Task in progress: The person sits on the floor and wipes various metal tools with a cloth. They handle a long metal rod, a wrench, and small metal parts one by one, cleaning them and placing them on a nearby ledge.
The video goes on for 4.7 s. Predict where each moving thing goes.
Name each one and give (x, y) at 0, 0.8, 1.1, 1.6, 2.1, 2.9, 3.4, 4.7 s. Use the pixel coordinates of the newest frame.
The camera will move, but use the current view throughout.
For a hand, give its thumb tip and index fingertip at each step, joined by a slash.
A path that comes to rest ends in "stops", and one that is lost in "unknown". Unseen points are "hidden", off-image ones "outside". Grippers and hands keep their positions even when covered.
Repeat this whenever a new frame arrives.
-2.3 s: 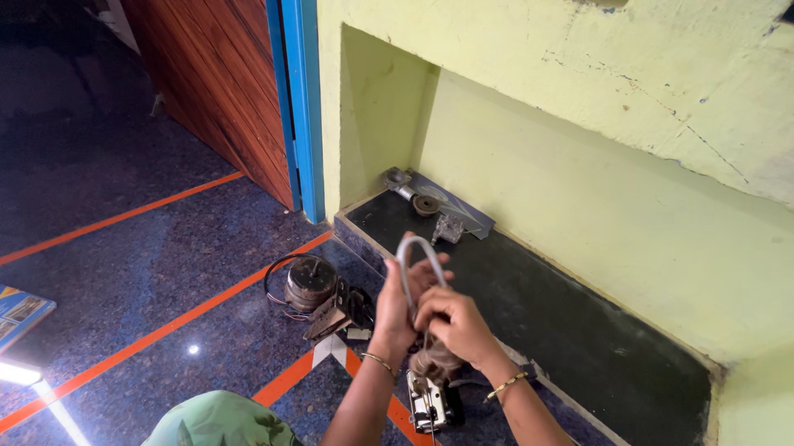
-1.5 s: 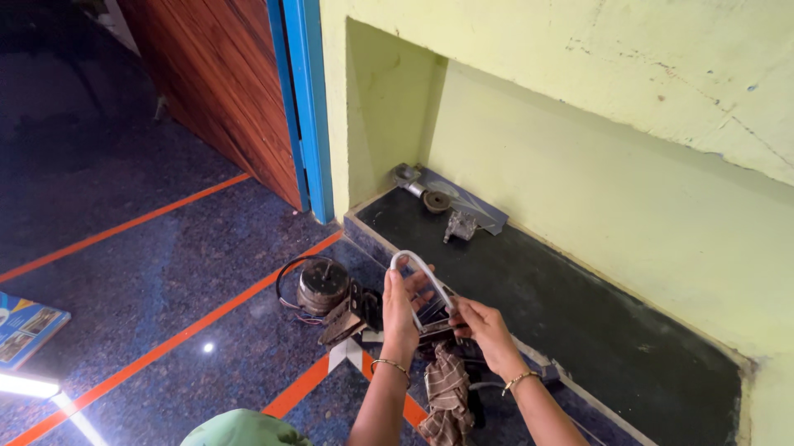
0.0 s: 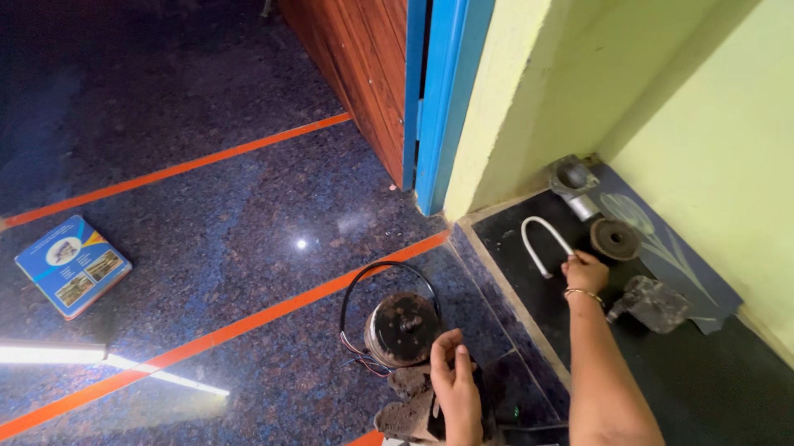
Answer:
silver U-shaped metal bolt: (545, 243) (541, 230) (551, 218) (544, 214) (548, 210) (545, 221) stops
left hand: (461, 346)/(458, 333) (466, 347)/(465, 336) (477, 348)/(478, 338) (487, 350)/(487, 345) (492, 356)/(492, 352) (524, 415)/(529, 406) outside outside
right hand: (571, 249)/(572, 246) (545, 255)/(546, 252) (545, 240)/(547, 237) (542, 250)/(537, 242) (541, 256)/(540, 241) (621, 391)/(618, 371) outside outside

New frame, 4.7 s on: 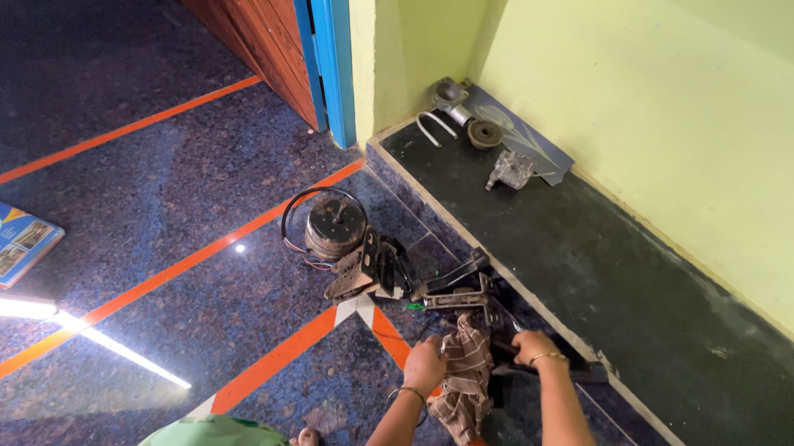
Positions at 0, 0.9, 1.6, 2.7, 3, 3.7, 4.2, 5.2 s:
brown striped cloth: (463, 378) (452, 395) (474, 282) (635, 329) (556, 387) (536, 317) (701, 335) outside
long dark maroon metal rod: (511, 325) (409, 261) (462, 241) (531, 312) (502, 298) (521, 270) (646, 361) (653, 372)
left hand: (443, 354)/(440, 341) (415, 269)/(416, 257) (462, 270)/(471, 258) (592, 360)/(565, 316) (557, 331)/(531, 302) (523, 314)/(530, 283) (590, 413)/(636, 358) (631, 416)/(640, 378)
right hand: (516, 361)/(512, 347) (452, 337)/(459, 328) (497, 274)/(495, 264) (689, 257)/(680, 245) (637, 287)/(627, 253) (530, 303)/(555, 253) (701, 273)/(759, 271) outside

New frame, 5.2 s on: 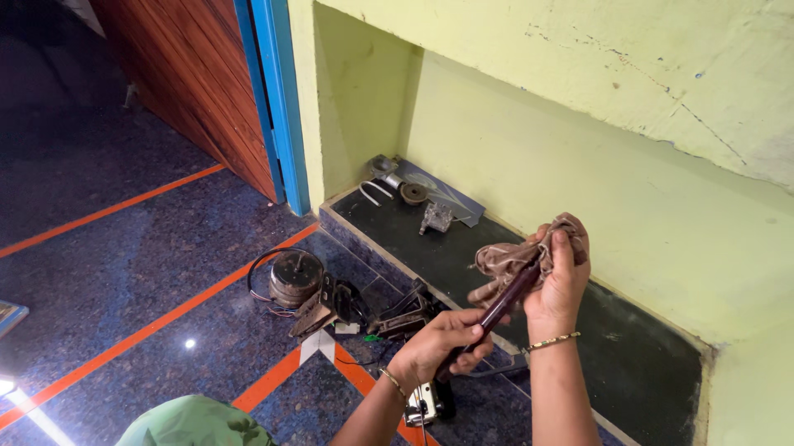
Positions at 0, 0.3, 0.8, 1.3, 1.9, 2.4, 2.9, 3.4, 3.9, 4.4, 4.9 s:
brown striped cloth: (524, 258) (533, 263) (516, 263) (543, 258) (452, 245) (524, 270) (470, 251) (439, 269) (511, 241) (425, 272) (458, 254)
long dark maroon metal rod: (502, 304) (508, 294) (505, 308) (523, 289) (451, 246) (503, 297) (460, 241) (437, 234) (487, 265) (438, 244) (459, 254)
left hand: (491, 330)/(500, 313) (489, 325)/(482, 291) (488, 324)/(511, 323) (495, 324)/(496, 305) (441, 279)/(434, 248) (479, 335)/(487, 292) (442, 281)/(448, 252) (418, 262)/(435, 246) (463, 282)/(478, 269) (402, 255)/(429, 266) (436, 269)/(445, 266)
right hand: (557, 232)/(563, 222) (565, 239)/(580, 236) (567, 227)/(570, 220) (619, 243)/(596, 237) (454, 256)/(476, 223) (563, 243)/(587, 237) (472, 252)/(470, 245) (431, 269)/(452, 257) (514, 235)/(524, 223) (423, 274)/(423, 258) (459, 257)/(468, 242)

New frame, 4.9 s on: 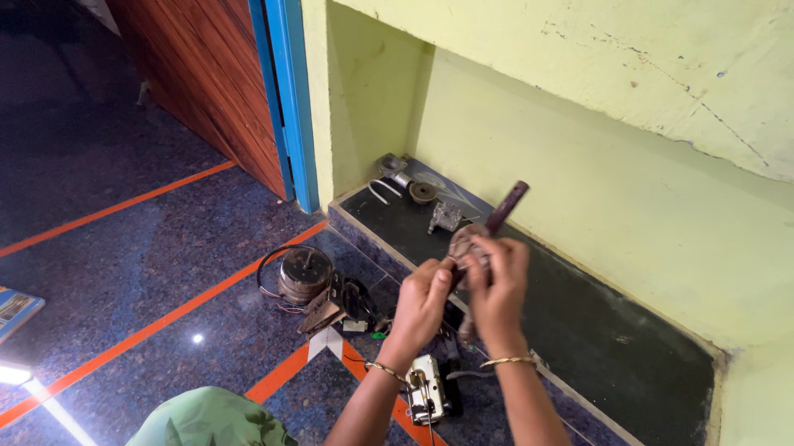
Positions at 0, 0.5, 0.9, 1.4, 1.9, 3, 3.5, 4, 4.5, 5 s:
brown striped cloth: (468, 251) (485, 255) (521, 241) (416, 278) (512, 242) (439, 260) (546, 237) (424, 268) (395, 305) (425, 273)
long dark maroon metal rod: (469, 251) (477, 261) (489, 276) (419, 245) (489, 270) (447, 254) (500, 288) (434, 252) (383, 253) (430, 258)
left hand: (446, 266)/(454, 263) (461, 287)/(463, 267) (467, 287)/(487, 272) (402, 251)/(423, 245) (471, 309)/(477, 261) (440, 291)/(436, 269) (479, 314)/(496, 294) (420, 270)/(435, 266) (380, 250)/(390, 251) (425, 269)/(438, 267)
right hand: (469, 255)/(478, 240) (487, 249)/(500, 238) (527, 240)/(534, 226) (413, 280)/(416, 263) (515, 241)/(521, 229) (447, 268)/(449, 257) (552, 235)/(559, 221) (433, 275)/(433, 264) (392, 305)/(388, 294) (430, 271)/(430, 260)

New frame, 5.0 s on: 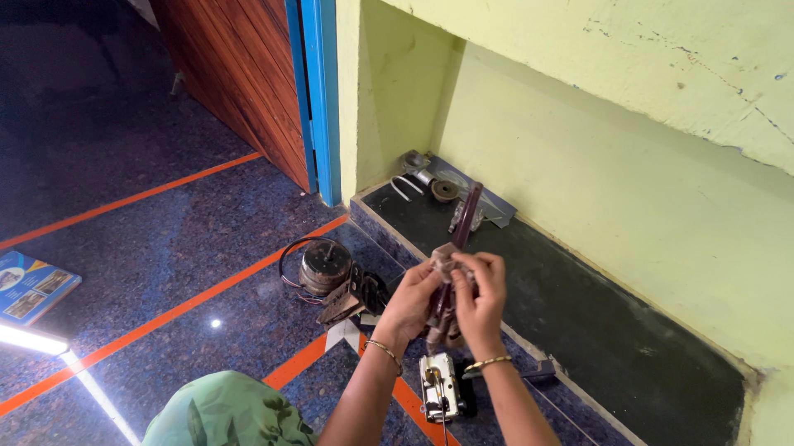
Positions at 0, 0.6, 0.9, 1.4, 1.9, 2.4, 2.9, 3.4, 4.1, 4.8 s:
brown striped cloth: (448, 273) (505, 257) (432, 277) (428, 300) (529, 251) (430, 276) (417, 351) (421, 347) (476, 329) (485, 298)
long dark maroon metal rod: (454, 258) (482, 284) (438, 259) (429, 260) (485, 304) (438, 260) (377, 248) (386, 246) (501, 272) (516, 251)
left hand: (448, 268)/(461, 267) (465, 294)/(487, 282) (430, 278)/(441, 261) (419, 260)/(433, 249) (474, 307)/(493, 294) (426, 271)/(442, 263) (370, 244)/(383, 234) (404, 253)/(386, 240) (413, 275)/(405, 269) (404, 273)/(402, 268)
right hand: (453, 270)/(454, 259) (515, 250)/(517, 240) (434, 281)/(435, 272) (428, 297)/(426, 284) (538, 246)/(543, 234) (433, 283)/(432, 272) (413, 323)/(406, 322) (417, 298)/(411, 296) (504, 289)/(493, 289) (505, 259)/(512, 270)

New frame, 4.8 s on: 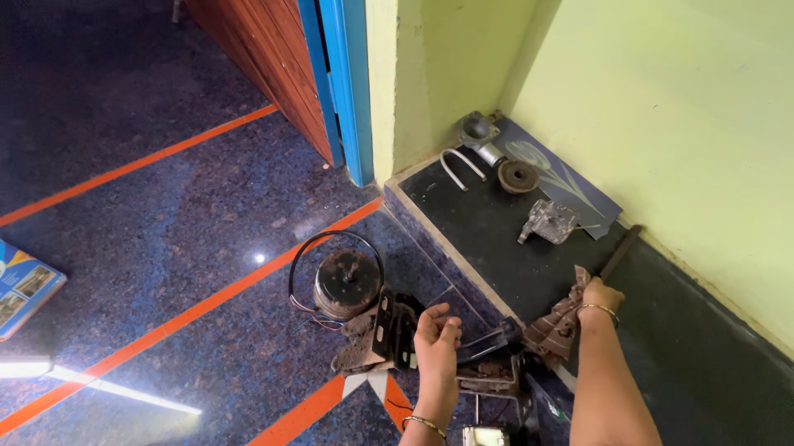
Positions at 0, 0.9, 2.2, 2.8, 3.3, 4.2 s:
brown striped cloth: (558, 322) (560, 328) (582, 341) (572, 328) (577, 329) (538, 432)
long dark maroon metal rod: (613, 264) (604, 253) (631, 270) (601, 249) (606, 255) (606, 255)
left hand: (453, 320)/(451, 307) (470, 325)/(470, 313) (475, 332)/(473, 322) (473, 333)/(471, 323) (469, 334)/(468, 322) (443, 345)/(442, 334)
right hand: (595, 274)/(602, 289) (589, 282)/(604, 275) (593, 295)/(596, 279) (564, 285)/(566, 264) (582, 286)/(593, 266) (514, 411)/(511, 365)

